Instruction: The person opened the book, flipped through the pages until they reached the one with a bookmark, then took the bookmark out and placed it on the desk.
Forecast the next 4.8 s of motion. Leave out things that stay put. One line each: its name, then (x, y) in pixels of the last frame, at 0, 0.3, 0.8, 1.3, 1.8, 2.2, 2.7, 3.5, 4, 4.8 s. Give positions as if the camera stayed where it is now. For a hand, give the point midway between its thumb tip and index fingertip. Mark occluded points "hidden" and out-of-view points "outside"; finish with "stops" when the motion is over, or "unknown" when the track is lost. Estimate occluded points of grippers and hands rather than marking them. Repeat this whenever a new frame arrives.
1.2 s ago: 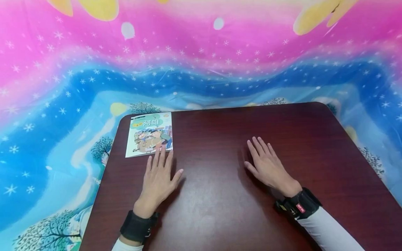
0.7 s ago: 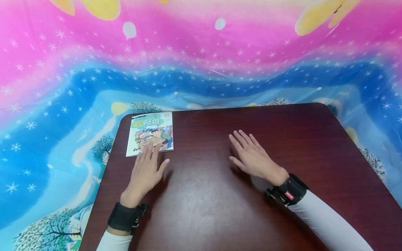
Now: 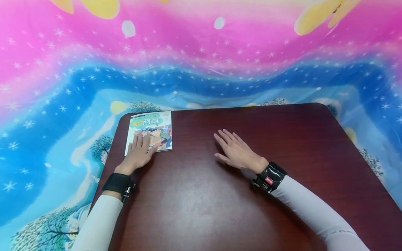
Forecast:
illustrated children's book: (150, 132) (151, 133) (159, 139) (174, 143) (188, 142) (193, 141) (199, 140) stops
left hand: (154, 139) (156, 141) (164, 149) (180, 154) (195, 153) unknown

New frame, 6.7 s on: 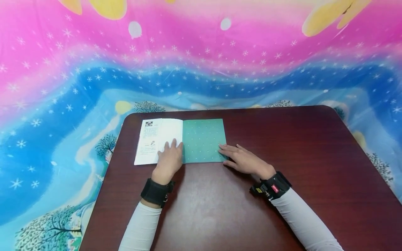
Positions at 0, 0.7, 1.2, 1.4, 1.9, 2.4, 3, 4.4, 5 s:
left hand: (184, 150) (199, 153) (206, 155) (206, 155) (207, 154) (205, 146) (199, 135) (193, 147) (207, 155)
right hand: (224, 157) (226, 153) (226, 151) (226, 152) (225, 148) (228, 142) (225, 149) stops

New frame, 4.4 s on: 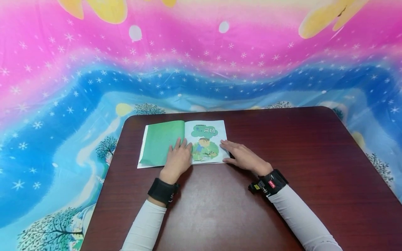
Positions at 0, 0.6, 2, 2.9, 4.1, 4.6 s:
left hand: (193, 148) (207, 156) (200, 148) (183, 132) (187, 147) (201, 154)
right hand: (224, 152) (223, 152) (227, 143) (223, 152) stops

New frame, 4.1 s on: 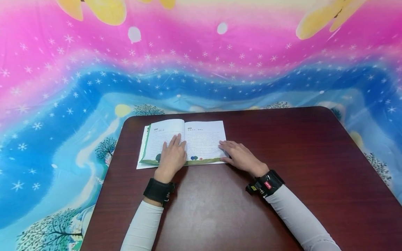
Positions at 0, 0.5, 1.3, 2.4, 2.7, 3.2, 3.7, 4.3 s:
left hand: (187, 147) (200, 155) (200, 150) (175, 132) (172, 132) (179, 141) (199, 155) (198, 153)

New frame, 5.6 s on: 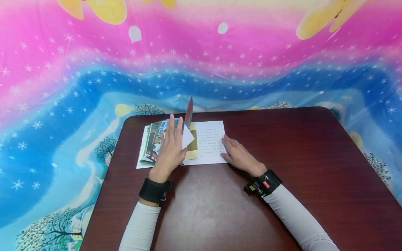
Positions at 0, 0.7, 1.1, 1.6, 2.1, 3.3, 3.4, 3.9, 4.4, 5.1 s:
brown and cream bookmark: (192, 142) (192, 142) (192, 142) (192, 142) (192, 142) (190, 140) (189, 140) (196, 139) (223, 136) (247, 142)
left hand: (185, 135) (178, 141) (183, 147) (180, 148) unknown

